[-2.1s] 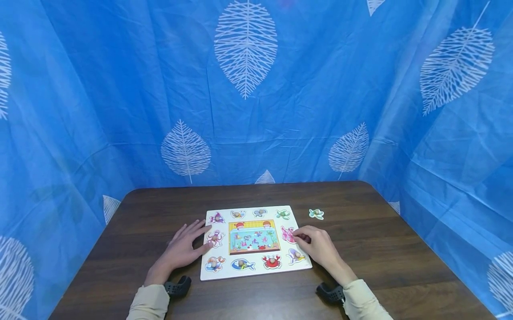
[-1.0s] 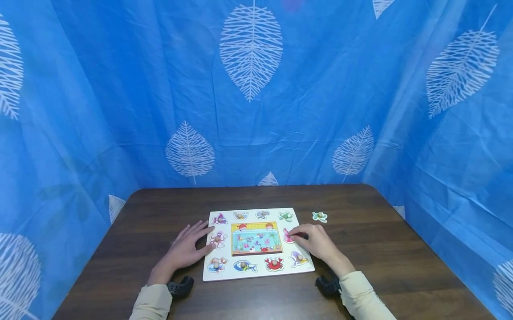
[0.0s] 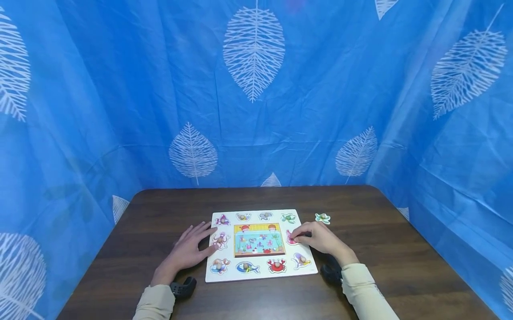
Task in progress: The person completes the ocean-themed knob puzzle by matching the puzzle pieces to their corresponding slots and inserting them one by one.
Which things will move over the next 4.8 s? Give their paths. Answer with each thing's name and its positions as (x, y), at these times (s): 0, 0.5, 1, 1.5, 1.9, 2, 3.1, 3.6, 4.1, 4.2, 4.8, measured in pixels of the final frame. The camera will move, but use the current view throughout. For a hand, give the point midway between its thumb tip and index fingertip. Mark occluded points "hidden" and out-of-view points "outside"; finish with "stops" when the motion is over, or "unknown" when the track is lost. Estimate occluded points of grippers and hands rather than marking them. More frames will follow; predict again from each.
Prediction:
green turtle puzzle piece: (323, 218) (323, 218) (323, 218) (323, 218) (323, 218) (323, 218) (319, 219) (312, 218) (301, 218) (300, 218) (294, 220)
right hand: (295, 242) (295, 243) (297, 231) (317, 212) (326, 212) (326, 214) (324, 218) (316, 217) (306, 217) (305, 218) (299, 222)

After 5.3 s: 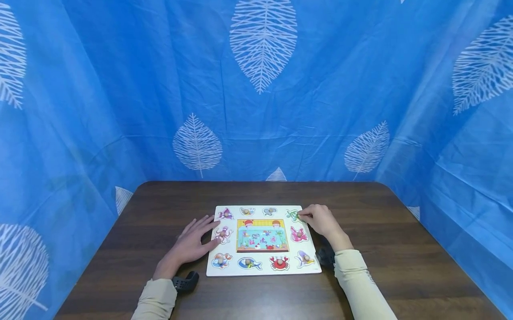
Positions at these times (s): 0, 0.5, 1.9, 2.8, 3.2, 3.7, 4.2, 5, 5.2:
green turtle puzzle piece: (297, 215) (295, 214) (295, 214) (294, 213) (293, 214) (292, 214) (290, 212) (285, 209) (286, 208)
right hand: (302, 217) (299, 214) (298, 213) (297, 214) (296, 216) (295, 216) (296, 217) (288, 213) (288, 212)

